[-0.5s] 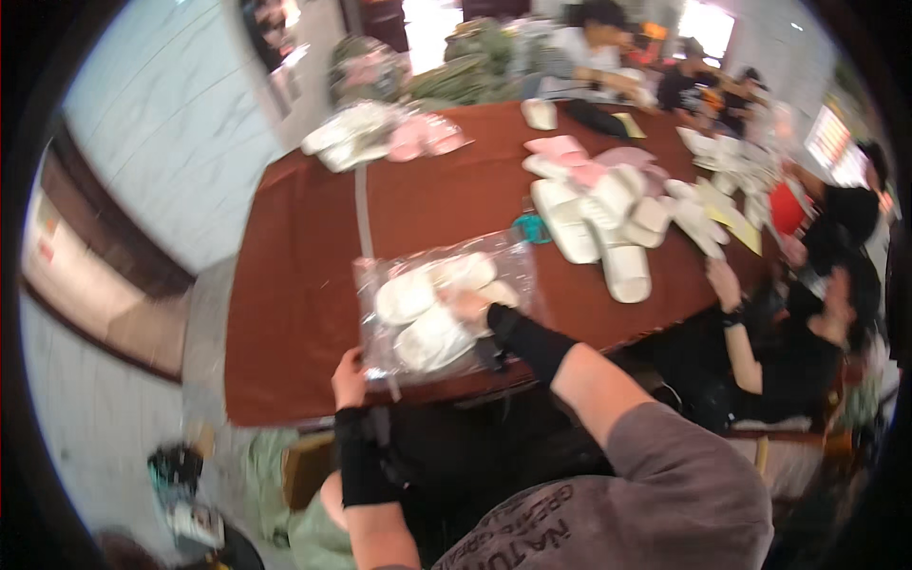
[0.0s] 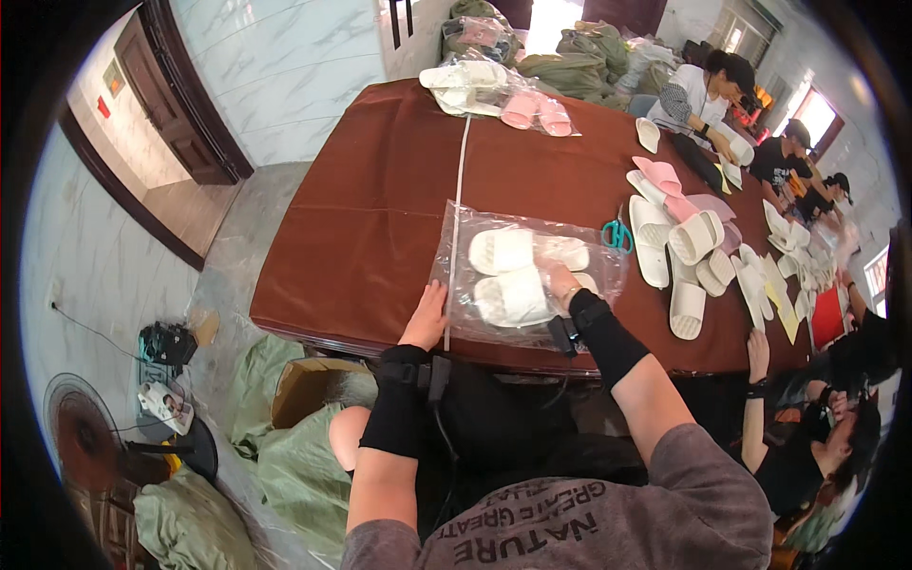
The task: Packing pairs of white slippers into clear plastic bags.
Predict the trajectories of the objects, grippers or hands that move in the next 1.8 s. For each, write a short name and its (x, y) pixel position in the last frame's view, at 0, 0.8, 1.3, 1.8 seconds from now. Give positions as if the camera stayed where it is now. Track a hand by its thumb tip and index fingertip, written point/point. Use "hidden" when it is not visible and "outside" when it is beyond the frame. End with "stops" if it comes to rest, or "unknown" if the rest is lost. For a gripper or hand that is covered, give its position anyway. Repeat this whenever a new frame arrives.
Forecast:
pair of white slippers: (527, 275) (526, 280) (631, 266) (470, 291)
left hand: (450, 318)/(446, 287) (424, 315)/(419, 295) (428, 308)/(421, 287) (431, 302)/(428, 291)
right hand: (532, 270)/(527, 269) (522, 281)/(518, 281) (633, 259)/(632, 256) (498, 295)/(489, 290)

